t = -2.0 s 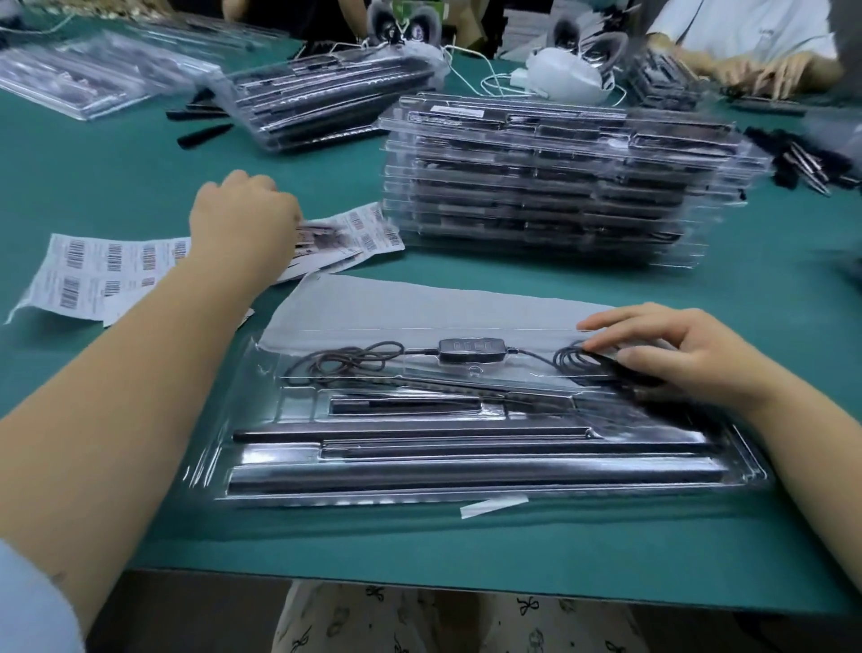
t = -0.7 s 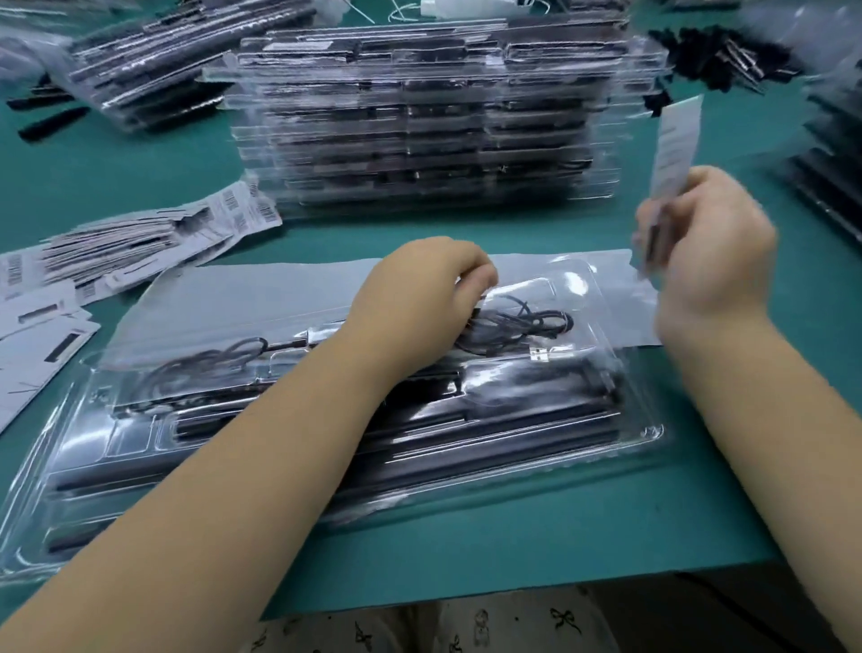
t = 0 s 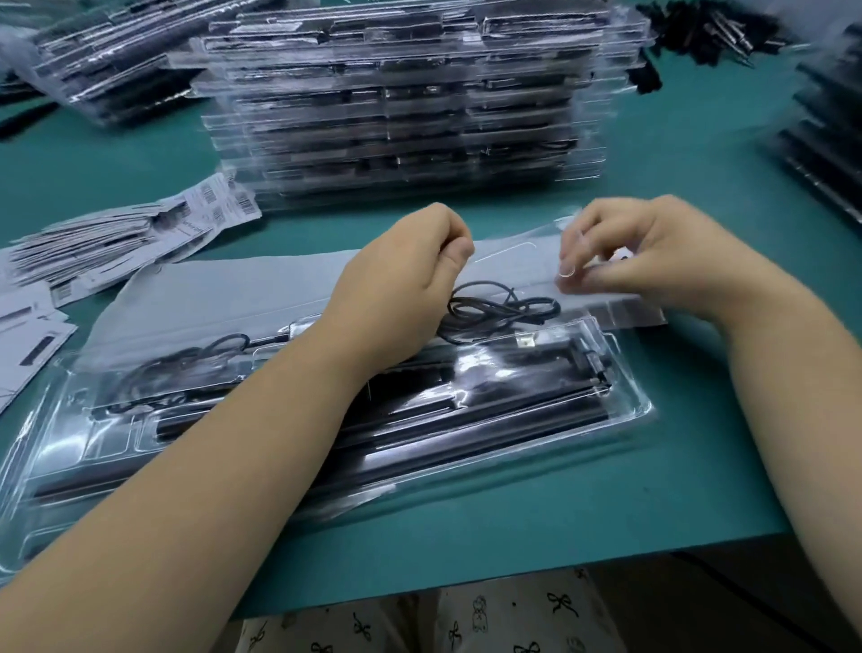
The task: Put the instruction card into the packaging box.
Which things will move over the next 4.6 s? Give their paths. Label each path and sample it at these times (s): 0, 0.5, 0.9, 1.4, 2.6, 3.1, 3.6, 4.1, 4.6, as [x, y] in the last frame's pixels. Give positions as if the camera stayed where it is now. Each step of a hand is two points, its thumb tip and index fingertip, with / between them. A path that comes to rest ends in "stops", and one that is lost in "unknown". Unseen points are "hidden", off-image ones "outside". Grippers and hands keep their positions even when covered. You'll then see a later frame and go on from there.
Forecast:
white instruction card: [617, 252] [580, 227] stops
left hand: [463, 236]/[466, 252] [462, 232]/[468, 247] [467, 237]/[469, 254] [468, 240]/[471, 254] [507, 347]/[503, 290] [488, 356]/[510, 302] [488, 348]/[497, 337] [497, 349]/[496, 342] [515, 376]/[508, 319]
right hand: [552, 297]/[550, 281] [538, 324]/[522, 334] [520, 333]/[494, 324] [519, 328]/[550, 309] [508, 293]/[549, 298] [518, 322]/[546, 276] [512, 309]/[524, 289] [531, 350]/[520, 312] [525, 321]/[518, 291]

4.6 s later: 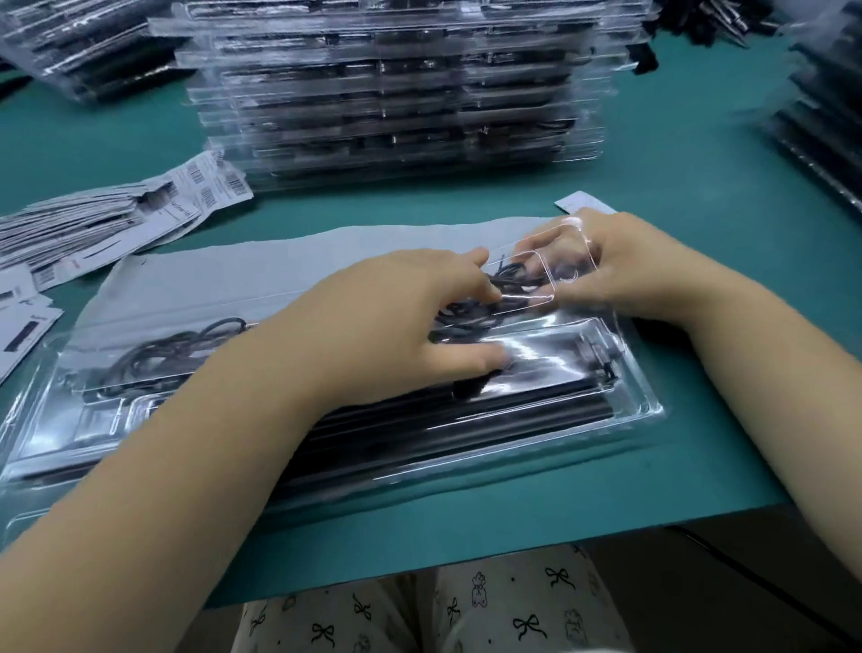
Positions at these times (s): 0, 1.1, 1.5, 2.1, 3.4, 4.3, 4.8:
white instruction card: [590, 205] [609, 227] [615, 216] [575, 173] [559, 206] [528, 264] [534, 291]
left hand: [521, 354]/[511, 299] [511, 409]/[535, 302] [481, 313]/[496, 255] [486, 318]/[479, 231] [519, 308]/[491, 242] [521, 308]/[488, 244] [513, 311]/[486, 252]
right hand: [526, 302]/[519, 271] [602, 212]/[582, 195] [602, 231]/[650, 252] [572, 192]/[564, 174] [561, 201]/[562, 201] [547, 169]/[503, 218] [536, 184]/[508, 228]

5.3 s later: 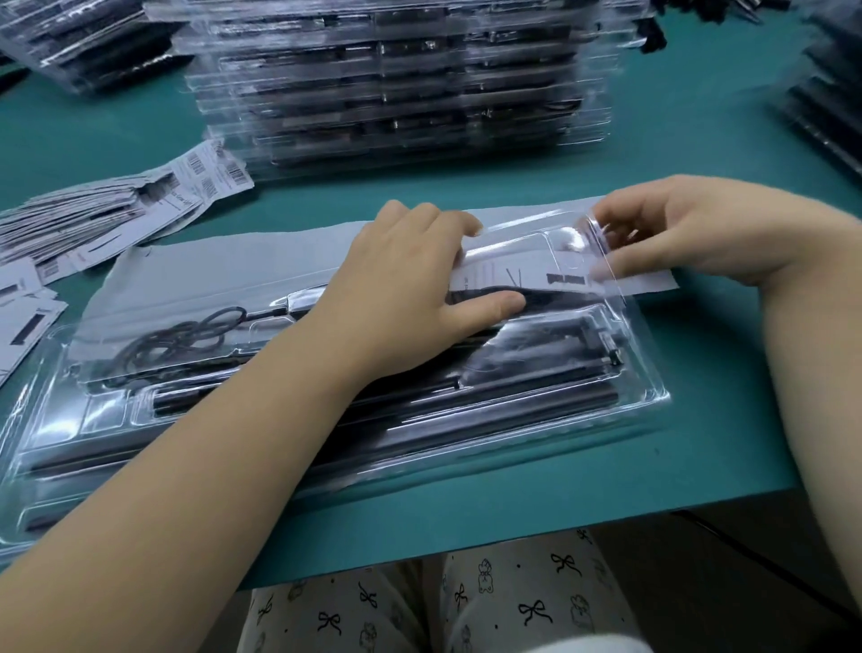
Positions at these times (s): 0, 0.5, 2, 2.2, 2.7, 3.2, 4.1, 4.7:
white instruction card: [525, 273] [521, 267] [494, 275] [494, 275] [501, 277] [493, 277] [488, 276] [486, 275]
left hand: [524, 294]/[487, 225] [512, 291]/[516, 244] [478, 308]/[488, 230] [482, 309]/[480, 233] [481, 308]/[490, 220] [497, 291]/[494, 254] [478, 305]/[490, 275] [463, 316]/[469, 237]
right hand: [594, 282]/[564, 261] [545, 260]/[550, 242] [563, 221]/[560, 221] [570, 200]/[584, 236] [554, 218]/[558, 260] [567, 209]/[527, 252] [522, 306]/[486, 254] [513, 305]/[480, 247]

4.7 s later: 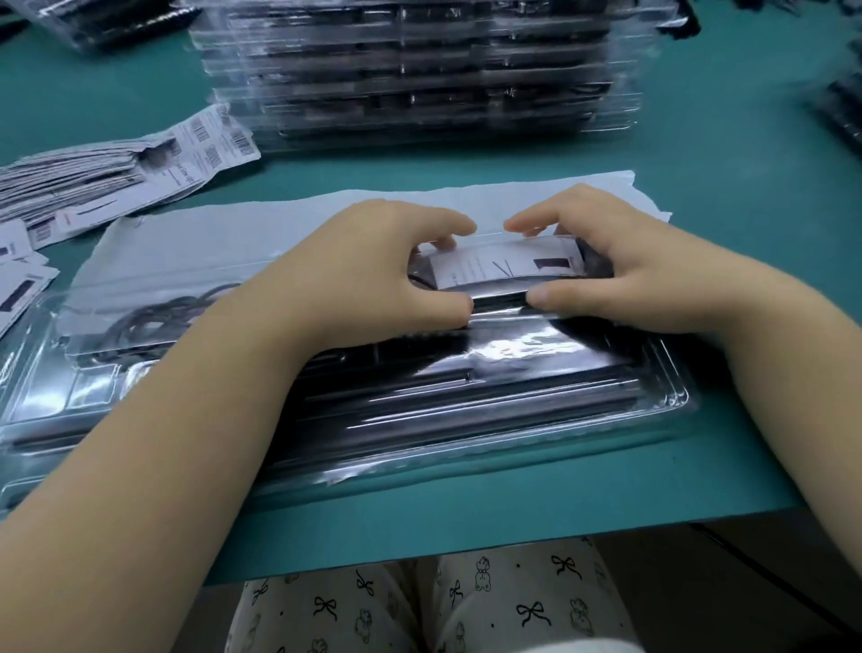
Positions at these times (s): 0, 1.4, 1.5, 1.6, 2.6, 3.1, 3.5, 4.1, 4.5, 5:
clear plastic blister package with black rods and cable: [334, 370] [330, 352] [332, 351] [332, 352] [333, 353] [334, 349] [328, 362] [327, 364] [316, 346] [320, 335]
white instruction card: [506, 263] [520, 236] [521, 234] [519, 236] [507, 245] [511, 247] [515, 251] [482, 255] [485, 210] [484, 204]
left hand: [477, 305]/[486, 223] [513, 236]/[432, 225] [512, 235]/[435, 222] [511, 234]/[434, 222] [493, 244]/[478, 221] [503, 247]/[522, 225] [505, 267]/[528, 244] [498, 243]/[427, 257] [508, 218]/[424, 204] [486, 190]/[426, 219]
right hand: [531, 297]/[499, 233] [597, 228]/[590, 252] [610, 246]/[587, 263] [601, 245]/[587, 265] [579, 207]/[582, 250] [592, 214]/[616, 256] [556, 245]/[574, 192] [523, 224]/[512, 192] [566, 183]/[566, 243] [567, 202]/[577, 220]

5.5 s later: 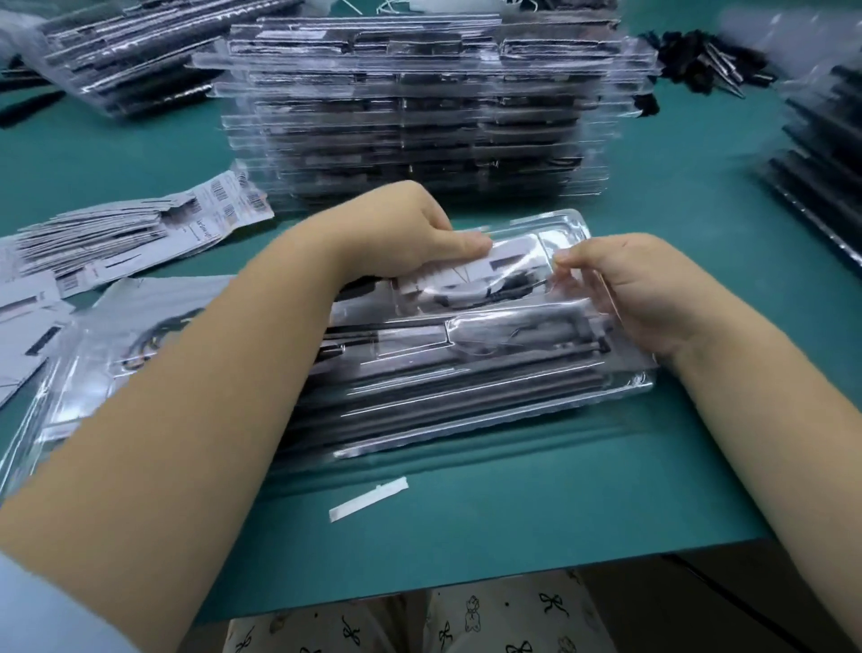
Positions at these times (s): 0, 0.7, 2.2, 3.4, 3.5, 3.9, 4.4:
clear plastic blister package with black rods and cable: [343, 357] [340, 358] [332, 339] [435, 346] [432, 347] [488, 301] [479, 287]
white instruction card: [474, 269] [489, 263] [490, 247] [534, 246] [533, 249] [601, 214] [589, 216]
left hand: [495, 234]/[420, 265] [534, 272]/[460, 260] [510, 233]/[432, 258] [412, 303]/[422, 293] [417, 310]/[419, 301] [242, 298]/[266, 271] [262, 266]/[257, 254]
right hand: [547, 252]/[550, 283] [541, 251]/[547, 291] [556, 218]/[563, 268] [601, 232]/[603, 254] [596, 234]/[601, 264] [661, 205]/[656, 221] [664, 208]/[652, 231]

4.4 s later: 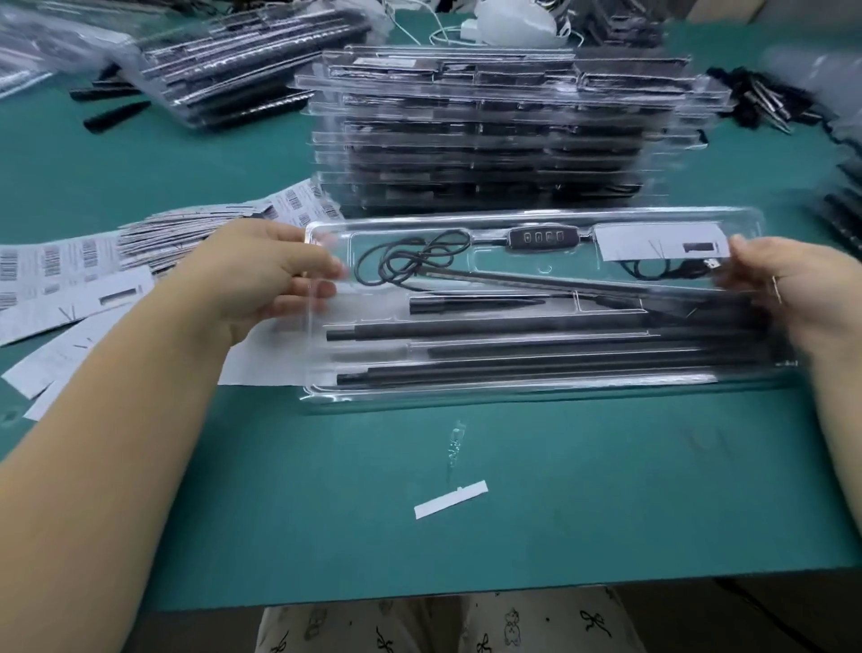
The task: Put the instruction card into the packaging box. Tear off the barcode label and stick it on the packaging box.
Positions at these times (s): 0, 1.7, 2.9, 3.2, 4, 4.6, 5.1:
clear plastic blister package with black rods and cable: [541, 303] [504, 262] [546, 315] stops
sheet of barcode labels: [114, 259] [114, 259] [99, 254] [90, 247] [96, 238] stops
left hand: [342, 272]/[338, 261] [207, 250]/[213, 241] [311, 223]/[302, 227] [293, 250]/[303, 250] [291, 234]/[264, 268] [289, 234]/[262, 270] [280, 234]/[243, 262]
right hand: [726, 238]/[715, 259] [777, 269]/[776, 264] [497, 244]/[470, 237] [345, 218]/[326, 209] [297, 247]/[279, 229] [292, 238]/[281, 227] [330, 220]/[335, 222]

